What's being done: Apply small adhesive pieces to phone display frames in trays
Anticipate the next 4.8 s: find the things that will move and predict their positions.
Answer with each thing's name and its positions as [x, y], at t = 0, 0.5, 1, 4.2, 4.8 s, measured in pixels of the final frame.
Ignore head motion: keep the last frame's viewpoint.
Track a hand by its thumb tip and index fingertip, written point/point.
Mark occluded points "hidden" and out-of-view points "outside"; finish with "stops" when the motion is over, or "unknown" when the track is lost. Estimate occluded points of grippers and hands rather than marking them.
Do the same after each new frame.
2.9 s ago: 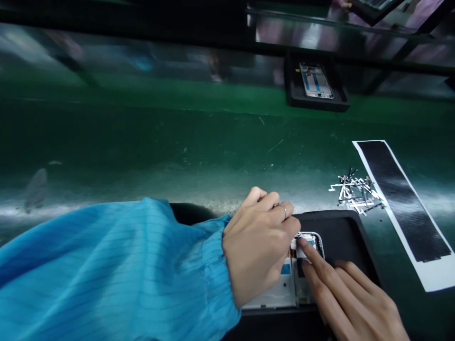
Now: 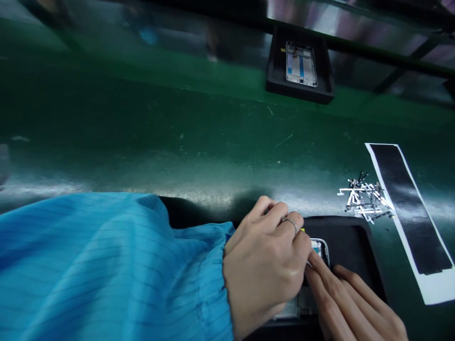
black tray with phone display frame: [300, 65] [300, 65] [300, 65] [245, 49] [247, 158]
left hand: [299, 233]/[295, 259] [318, 273]/[310, 257] [302, 240]/[290, 250] unknown
right hand: [318, 293]/[299, 271] [348, 314]/[302, 272] [356, 321]/[304, 277] [256, 100]/[260, 90] unknown

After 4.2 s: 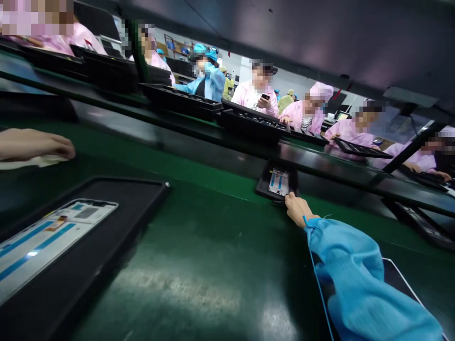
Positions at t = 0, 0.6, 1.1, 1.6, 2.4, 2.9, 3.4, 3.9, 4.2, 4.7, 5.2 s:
black tray with phone display frame: [278, 182] [276, 254] outside stops

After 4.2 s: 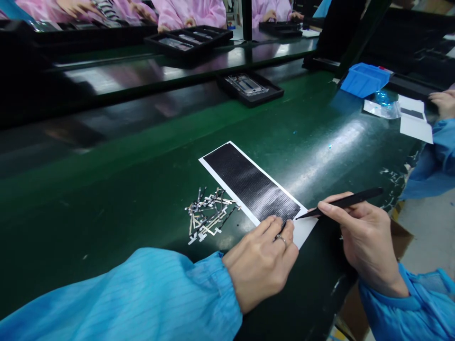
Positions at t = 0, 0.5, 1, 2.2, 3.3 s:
black tweezers: [341, 203] [329, 225] [324, 224] [326, 228] [326, 300]
thin black adhesive strip: hidden [278, 249] [276, 248] [276, 252] [284, 290]
left hand: [289, 248]/[291, 247] [266, 258]/[281, 259] [265, 260]/[282, 259] [276, 259]/[281, 264] [278, 286]/[285, 317]
right hand: [320, 203]/[322, 205] [306, 228]/[308, 233] [302, 227]/[305, 229] [304, 232]/[304, 233] [289, 295]/[289, 314]

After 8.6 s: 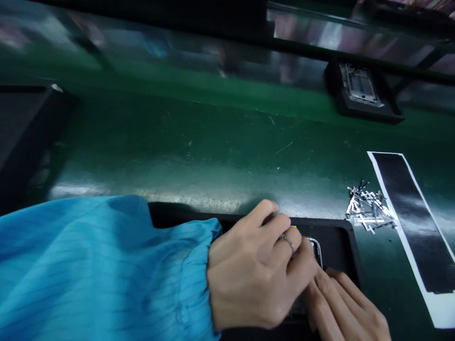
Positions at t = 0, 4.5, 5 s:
left hand: [306, 252]/[301, 247] [264, 62]/[255, 59] unknown

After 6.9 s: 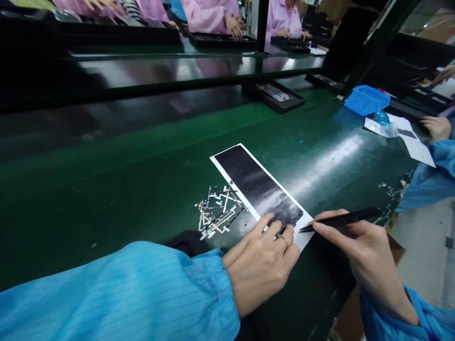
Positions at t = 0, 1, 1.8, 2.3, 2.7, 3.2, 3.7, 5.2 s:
black tweezers: [341, 220] [342, 212] [339, 238] [335, 238] [335, 238] [350, 240] [335, 303] [396, 251]
thin black adhesive strip: hidden hidden [279, 246] [278, 248] [279, 249] [284, 235] [282, 285] [134, 320]
left hand: [284, 248]/[290, 250] [284, 248]/[291, 251] [276, 256]/[286, 260] [274, 254]/[286, 260] [279, 252]/[285, 261] [283, 234]/[286, 241] [275, 286]/[282, 298] [111, 338]/[125, 329]
right hand: [314, 224]/[314, 225] [322, 213]/[321, 216] [308, 239]/[306, 237] [305, 242]/[301, 238] [303, 242]/[300, 239] [316, 242]/[309, 243] [288, 290]/[291, 312] [370, 250]/[370, 251]

